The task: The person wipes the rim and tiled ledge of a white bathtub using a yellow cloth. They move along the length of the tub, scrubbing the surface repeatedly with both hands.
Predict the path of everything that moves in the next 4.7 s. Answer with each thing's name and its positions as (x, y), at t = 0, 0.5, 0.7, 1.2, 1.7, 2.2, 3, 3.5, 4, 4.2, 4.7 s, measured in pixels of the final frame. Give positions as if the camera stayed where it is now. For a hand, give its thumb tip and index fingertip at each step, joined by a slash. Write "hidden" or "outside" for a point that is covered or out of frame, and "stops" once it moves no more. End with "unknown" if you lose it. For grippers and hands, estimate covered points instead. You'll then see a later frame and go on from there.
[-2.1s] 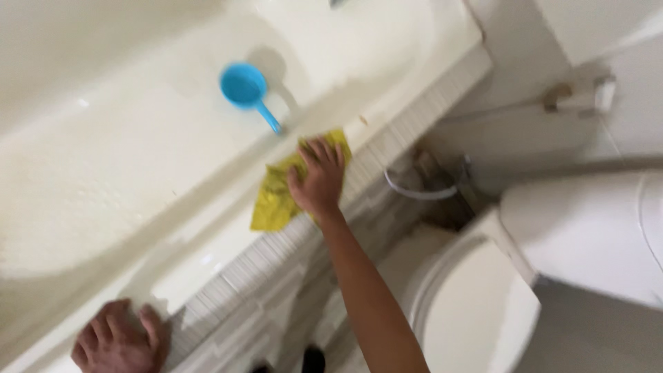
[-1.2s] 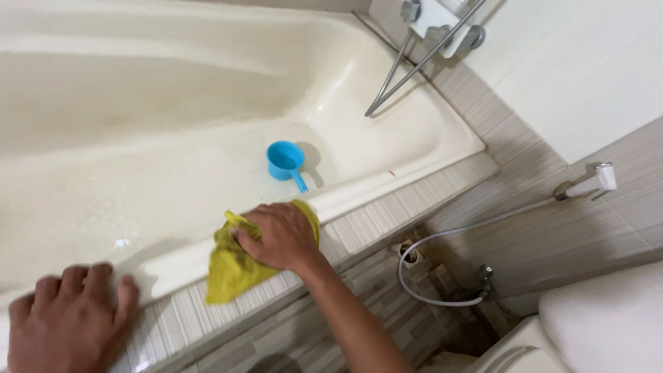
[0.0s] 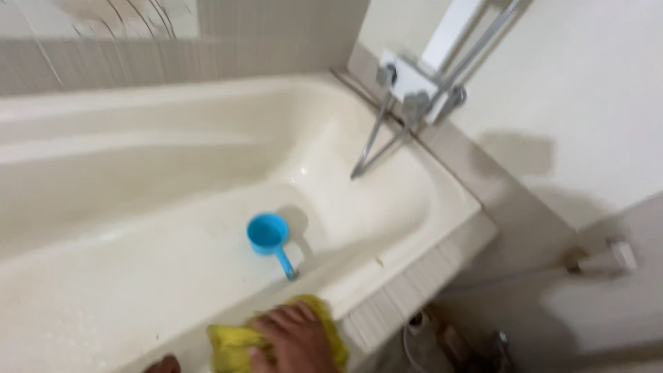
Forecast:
yellow cloth: (275, 340) (244, 314) (235, 311) (346, 273) (248, 334) (310, 305) (313, 281) outside outside outside outside
left hand: (195, 327)/(186, 326) (172, 320)/(166, 315) (175, 335)/(175, 321) (168, 343)/(165, 339) (174, 343)/(172, 339) (178, 345)/(168, 352) (158, 343)/(149, 347) (164, 328)/(176, 331) (183, 328)/(188, 310) (198, 351)/(197, 321) outside
right hand: (255, 331)/(257, 304) (209, 298)/(224, 292) (209, 322)/(217, 308) (337, 252)/(341, 253) (217, 335)/(223, 316) (274, 294)/(286, 289) (277, 276)/(299, 275) outside/(180, 345) outside (212, 341)/(211, 325) (364, 284)/(369, 280)

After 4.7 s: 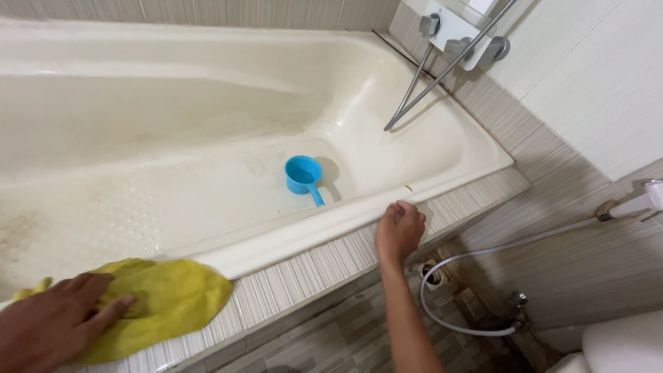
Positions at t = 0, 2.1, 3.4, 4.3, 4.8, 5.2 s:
yellow cloth: (140, 308) (107, 308) (265, 241) (288, 238) (302, 236) (116, 320)
left hand: (138, 309)/(111, 296) (149, 274)/(126, 284) (291, 224)/(268, 242) unknown
right hand: (392, 211)/(397, 210) (400, 205)/(403, 205) (401, 205)/(403, 203) (400, 204)/(403, 203) (398, 203)/(401, 202) (384, 201)/(388, 197)

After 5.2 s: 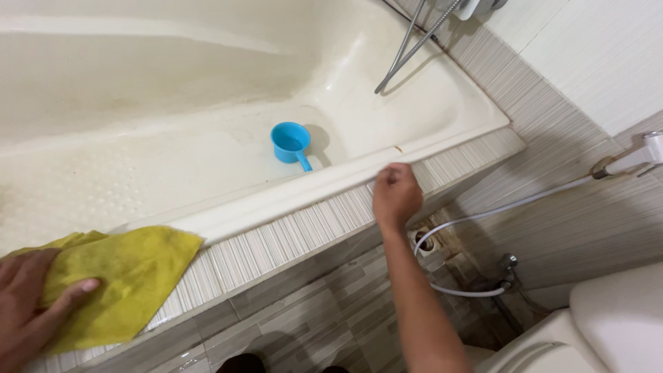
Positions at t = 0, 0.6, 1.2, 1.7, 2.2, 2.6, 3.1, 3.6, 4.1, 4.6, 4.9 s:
yellow cloth: (109, 285) (310, 194) (254, 220) (354, 173) (201, 223) (338, 173) (193, 236) (357, 180) (219, 219) (357, 179) (218, 227)
left hand: (114, 269)/(77, 259) (329, 173)/(323, 178) (199, 214)/(201, 206) (166, 183)/(169, 176) (139, 157)/(146, 152) (154, 165)/(159, 159) (145, 169)/(149, 162) (158, 172)/(158, 164) (150, 175)/(152, 167) (152, 177)/(155, 169) (143, 176)/(149, 166)
right hand: (385, 170)/(390, 165) (326, 177)/(327, 161) (201, 208)/(214, 203) (299, 172)/(313, 177) (152, 232)/(168, 216) (293, 166)/(310, 176) (137, 254)/(148, 224) (306, 166)/(320, 175) (174, 227)/(181, 211) (304, 172)/(321, 180) (152, 227)/(173, 216)

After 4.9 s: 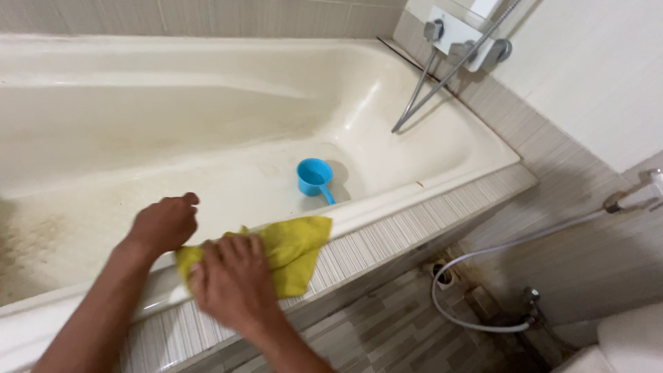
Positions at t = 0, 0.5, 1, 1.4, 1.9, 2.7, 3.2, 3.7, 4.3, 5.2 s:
yellow cloth: (259, 259) (385, 199) (251, 255) (359, 208) (286, 254) (315, 231) (322, 220) (279, 242) (370, 204) (361, 206)
left hand: (186, 213)/(190, 203) (188, 211)/(190, 203) (191, 211)/(194, 200) (180, 223)/(183, 215) (201, 226)/(205, 213) (199, 222)/(203, 211) (196, 211)/(201, 202) (200, 208)/(203, 201) (199, 208)/(202, 201) (163, 220)/(167, 214)
right hand: (205, 260)/(218, 249) (356, 191)/(362, 192) (204, 263)/(216, 260) (334, 206)/(339, 207) (238, 257)/(248, 260) (268, 237)/(279, 245) (298, 219)/(299, 212) (229, 244)/(242, 248) (338, 199)/(345, 205) (334, 200)/(348, 209)

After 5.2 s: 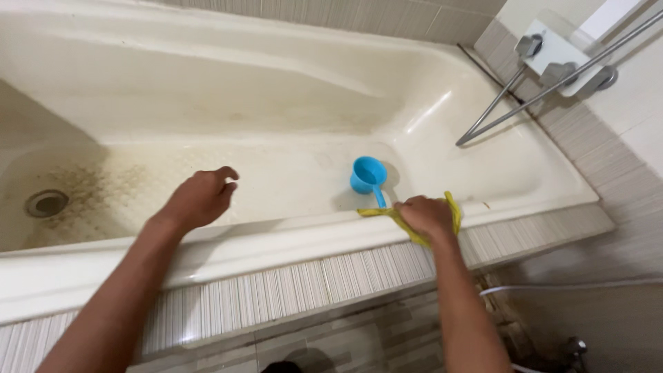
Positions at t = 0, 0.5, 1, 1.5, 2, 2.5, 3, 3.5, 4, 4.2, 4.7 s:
yellow cloth: (420, 219) (291, 253) (436, 217) (263, 244) (426, 214) (289, 243) (450, 221) (343, 252) (426, 246) (367, 241) (456, 227)
left hand: (231, 193)/(234, 187) (247, 190)/(248, 186) (240, 194)/(238, 188) (211, 180)/(213, 174) (218, 183)/(218, 177) (218, 183)/(219, 180) (226, 184)/(226, 178) (234, 195)/(232, 193) (294, 214)/(293, 214) (274, 215)/(275, 216) (305, 231)/(301, 224)
right hand: (393, 207)/(404, 219) (231, 256)/(240, 237) (398, 203)/(409, 215) (213, 252)/(212, 229) (393, 205)/(400, 216) (262, 246)/(266, 225) (408, 207)/(413, 213) (312, 255)/(314, 225) (399, 229)/(407, 218) (321, 238)/(327, 231) (419, 211)/(426, 217)

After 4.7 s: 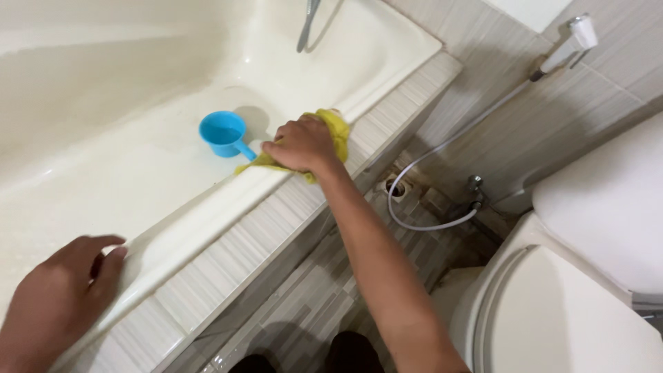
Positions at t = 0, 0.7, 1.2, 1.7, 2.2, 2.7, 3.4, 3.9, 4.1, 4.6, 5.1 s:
yellow cloth: (306, 146) (158, 232) (264, 167) (203, 215) (226, 201) (294, 142) (131, 261) (243, 160) (162, 234) (259, 167) (145, 255)
left hand: (119, 252)/(116, 244) (32, 253)/(46, 243) (67, 246)/(70, 235) (24, 241)/(38, 235) (39, 240)/(48, 234) (53, 253)/(59, 244) outside (41, 245)/(38, 254) (33, 241)/(34, 247) (57, 241)/(55, 245) (58, 236)/(59, 234)
right hand: (257, 151)/(275, 151) (126, 255)/(141, 229) (194, 184)/(223, 193) (164, 229)/(180, 213) (165, 220)/(172, 213) (254, 144)/(267, 144) (52, 296)/(79, 279) (190, 186)/(220, 178) (77, 264)/(127, 264) (229, 166)/(236, 166) (87, 304)/(116, 297)

